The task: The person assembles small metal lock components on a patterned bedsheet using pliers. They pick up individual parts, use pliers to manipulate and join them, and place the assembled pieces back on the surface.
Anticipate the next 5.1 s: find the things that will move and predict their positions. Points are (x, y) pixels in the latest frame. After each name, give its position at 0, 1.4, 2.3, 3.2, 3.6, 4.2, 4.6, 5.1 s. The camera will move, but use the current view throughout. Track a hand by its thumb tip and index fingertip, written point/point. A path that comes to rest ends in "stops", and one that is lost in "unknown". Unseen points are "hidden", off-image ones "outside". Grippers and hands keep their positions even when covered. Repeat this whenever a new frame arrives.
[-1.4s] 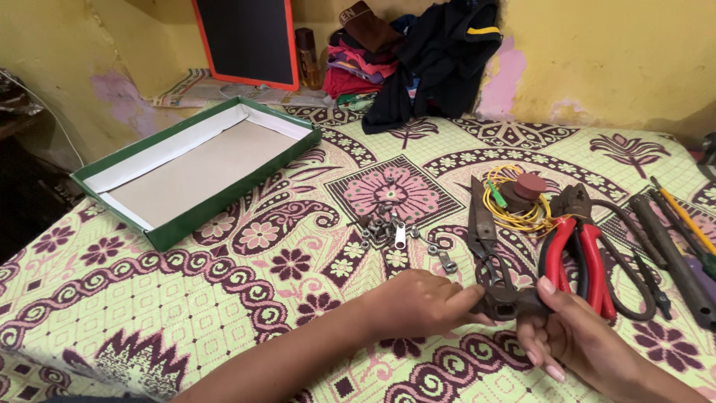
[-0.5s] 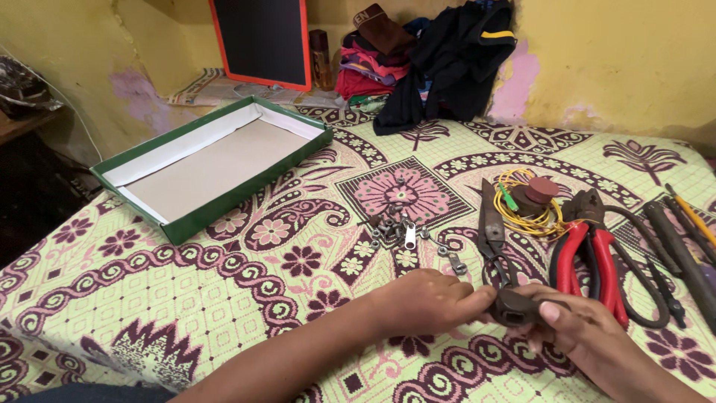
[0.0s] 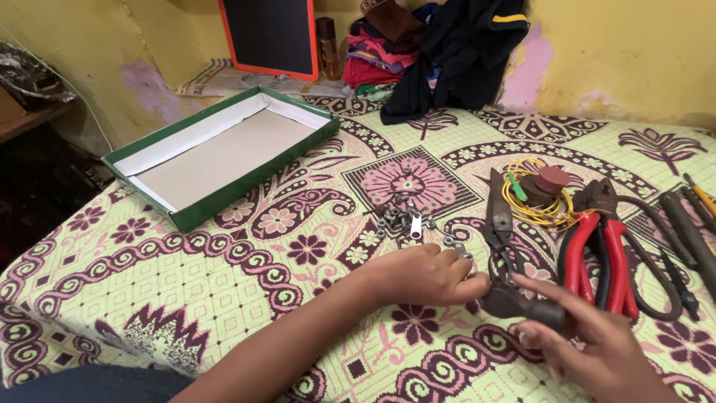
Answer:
dark iron hammer head: (517, 305) (522, 280) (531, 291) (527, 305) (520, 298) (522, 292) (513, 276) (519, 283)
left hand: (460, 281)/(471, 274) (474, 286)/(506, 247) (495, 312)/(507, 279) (496, 297)/(507, 303) (497, 286)/(497, 297) (496, 305)/(508, 290) (485, 257)/(491, 277) (487, 260)/(494, 288)
right hand: (531, 340)/(521, 289) (541, 295)/(535, 278) (557, 280)/(537, 271) (554, 278)/(530, 283) (552, 271)/(528, 292) (560, 283)/(531, 299) (551, 287)/(519, 271) (538, 301)/(519, 266)

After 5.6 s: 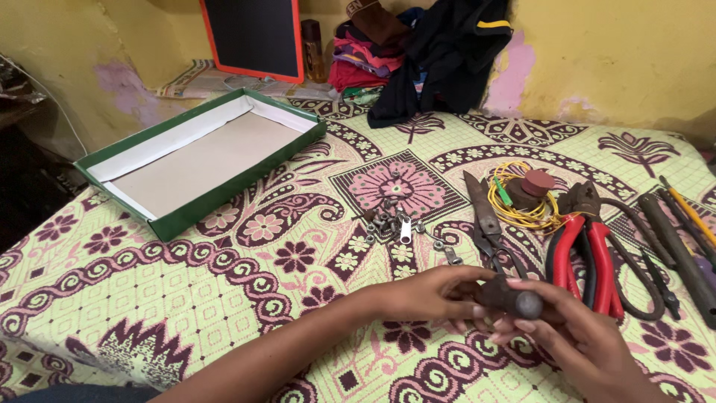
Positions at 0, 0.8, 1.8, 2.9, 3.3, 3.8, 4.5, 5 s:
dark iron hammer head: (508, 299) (508, 290) (466, 354) (522, 215) (525, 220) (543, 219) (546, 260) (546, 260)
left hand: (479, 313)/(498, 280) (486, 306)/(488, 284) (471, 264)/(470, 270) (495, 241)/(489, 228) (496, 241)/(490, 228) (495, 239)/(490, 228) (491, 239)/(485, 213) (418, 259)/(419, 258)
right hand: (531, 324)/(512, 285) (558, 298)/(544, 289) (477, 378)/(464, 320) (521, 234)/(535, 196) (533, 231)/(527, 194) (535, 235)/(532, 202) (593, 197)/(579, 179) (632, 266)/(616, 253)

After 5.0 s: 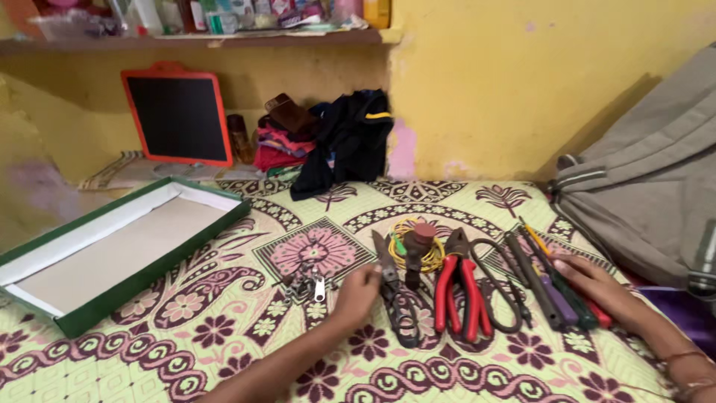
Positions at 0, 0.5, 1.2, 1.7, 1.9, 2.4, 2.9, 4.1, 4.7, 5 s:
small silver lock piece with flat tab: hidden hidden hidden (395, 293) (395, 293) (394, 282) (393, 272) (427, 263) (428, 269) (427, 270)
left hand: (377, 271)/(378, 271) (312, 273)/(314, 275) (298, 271)/(308, 249) (343, 267)/(349, 242) (364, 285)/(365, 259) (399, 296)/(403, 269) (395, 288)/(400, 268) (411, 269)/(420, 283) (419, 285)/(424, 287) (419, 289)/(428, 277)
right hand: (562, 261)/(550, 251) (474, 250)/(465, 245) (513, 236)/(526, 199) (477, 328)/(468, 304) (432, 319)/(424, 295) (456, 293)/(434, 264) (419, 263)/(411, 254) (444, 277)/(444, 267) (446, 274)/(447, 264) (443, 278)/(444, 270)

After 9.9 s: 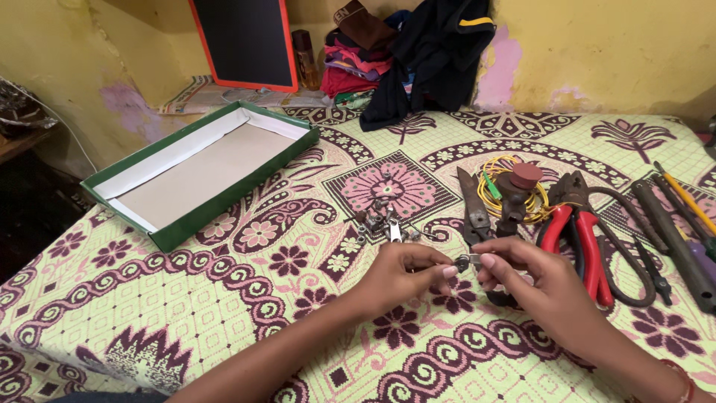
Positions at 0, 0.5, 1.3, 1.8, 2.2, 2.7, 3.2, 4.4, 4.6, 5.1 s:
left hand: (452, 273)/(454, 272) (456, 279)/(460, 267) (455, 275)/(462, 256) (441, 279)/(456, 262) (456, 279)/(454, 264) (443, 279)/(448, 270) (443, 285)/(443, 282) (459, 287)/(456, 290) (461, 290)/(455, 292) (459, 281)/(455, 292)
right hand: (492, 264)/(477, 255) (486, 267)/(474, 262) (484, 270)/(470, 264) (478, 284)/(476, 254) (480, 285)/(474, 261) (480, 280)/(474, 269) (477, 278)/(461, 264) (487, 261)/(466, 261) (493, 257)/(468, 256) (487, 263)/(466, 256)

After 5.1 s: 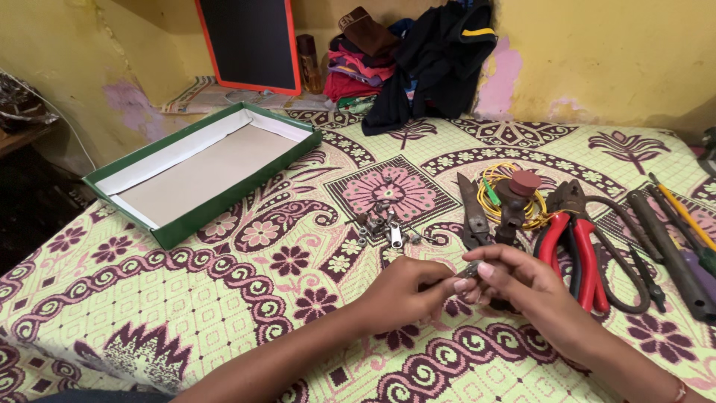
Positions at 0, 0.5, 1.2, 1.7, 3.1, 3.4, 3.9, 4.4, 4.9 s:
small silver lock piece with flat tab: (471, 269) (474, 269) (471, 266) (475, 270) (464, 242) hidden hidden hidden hidden
left hand: (462, 286)/(457, 297) (462, 285)/(457, 292) (458, 280)/(455, 288) (458, 293)/(447, 287) (451, 270)/(453, 243) (441, 240)/(440, 222) (436, 244)/(436, 235) stops
right hand: (490, 269)/(469, 261) (484, 284)/(472, 260) (481, 281)/(472, 253) (483, 284)/(482, 262) (490, 275)/(471, 245) (477, 226)/(477, 217) (458, 214)/(449, 209) (464, 216)/(459, 213) (490, 218)/(479, 213)

